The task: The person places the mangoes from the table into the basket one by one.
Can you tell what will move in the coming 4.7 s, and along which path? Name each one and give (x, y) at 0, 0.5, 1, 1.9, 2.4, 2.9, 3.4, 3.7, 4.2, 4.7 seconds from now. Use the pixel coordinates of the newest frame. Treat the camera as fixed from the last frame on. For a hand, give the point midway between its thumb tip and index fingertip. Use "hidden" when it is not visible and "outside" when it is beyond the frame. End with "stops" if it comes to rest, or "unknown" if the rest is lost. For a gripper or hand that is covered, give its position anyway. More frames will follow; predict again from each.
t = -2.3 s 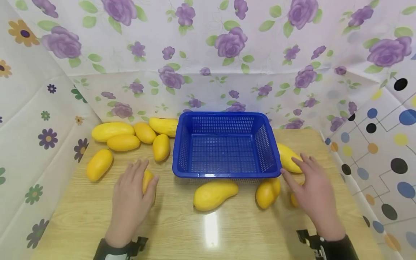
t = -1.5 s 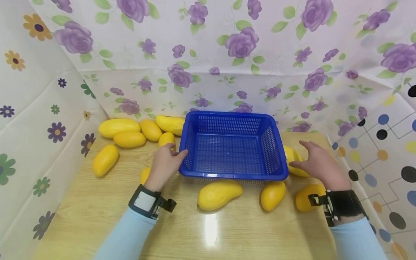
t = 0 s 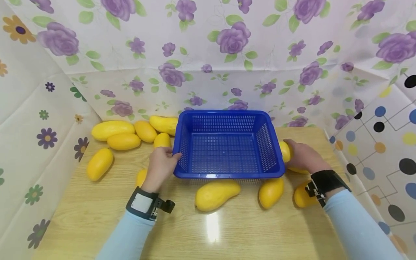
long yellow mango: (290, 156) (303, 140) (274, 119) (250, 137) (246, 141) (246, 141) (246, 143) stops
right hand: (277, 152) (291, 135) (267, 117) (243, 130) (238, 137) (239, 137) (238, 141) (239, 140) (240, 137) (251, 120)

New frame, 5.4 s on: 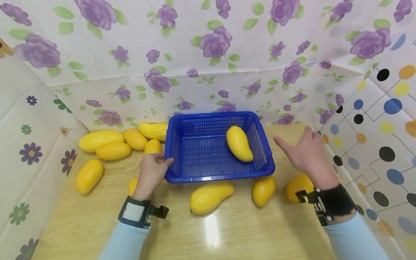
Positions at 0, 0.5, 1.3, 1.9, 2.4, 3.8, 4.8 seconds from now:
small orange-yellow mango: (299, 188) (299, 188) (298, 186) (300, 177) (294, 141) (234, 159) (233, 164)
right hand: (288, 132) (298, 165) (292, 178) (294, 170) (288, 138) (226, 160) (226, 163)

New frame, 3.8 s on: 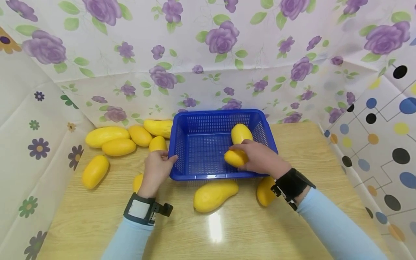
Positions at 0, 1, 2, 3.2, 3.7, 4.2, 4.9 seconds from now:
small orange-yellow mango: (267, 191) (267, 191) (267, 191) (268, 191) (269, 194) (271, 197) (269, 206)
right hand: (231, 159) (230, 162) (248, 169) (261, 195) (262, 192) (266, 193) (262, 205)

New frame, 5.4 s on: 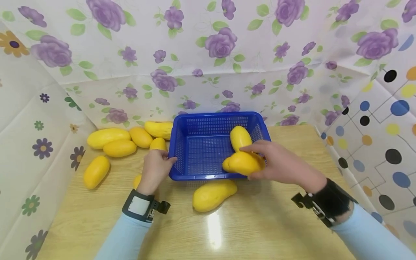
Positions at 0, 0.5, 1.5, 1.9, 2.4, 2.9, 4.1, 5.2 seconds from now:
small orange-yellow mango: (247, 163) (225, 131) (211, 135) stops
right hand: (241, 164) (221, 134) (207, 137) (209, 137) (210, 137) (210, 127) (200, 213) (208, 199)

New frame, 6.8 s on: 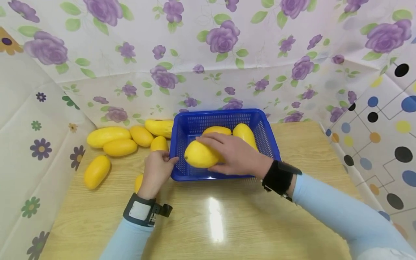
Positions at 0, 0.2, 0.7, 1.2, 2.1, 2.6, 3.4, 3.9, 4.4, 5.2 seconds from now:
large yellow mango: (208, 154) (207, 147) (212, 151) (213, 155) (214, 157) stops
small orange-yellow mango: (140, 186) (140, 186) (140, 186) (140, 186) (140, 186) (140, 186) (140, 186) (155, 189) (155, 188) (154, 177)
left hand: (174, 156) (175, 156) (174, 155) (174, 155) (174, 155) (164, 150) (136, 175) (140, 182) (148, 189) (143, 178)
right hand: (201, 155) (201, 148) (205, 151) (206, 154) (209, 153) (260, 128) (267, 142) (266, 144) (266, 147) (266, 148)

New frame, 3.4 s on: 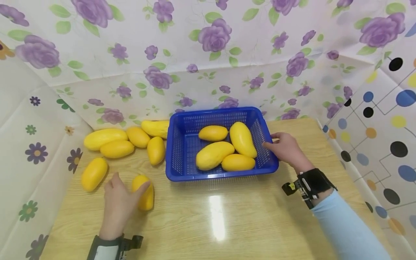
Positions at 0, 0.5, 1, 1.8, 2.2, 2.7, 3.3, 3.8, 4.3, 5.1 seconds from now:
small orange-yellow mango: (143, 193) (142, 192) (143, 190) (140, 180) (142, 160) (163, 139) (182, 130) (187, 131) (189, 135) (191, 142)
left hand: (132, 176) (136, 183) (145, 190) (140, 179) (145, 162) (162, 138) (178, 132) (184, 132) (188, 137) (191, 144)

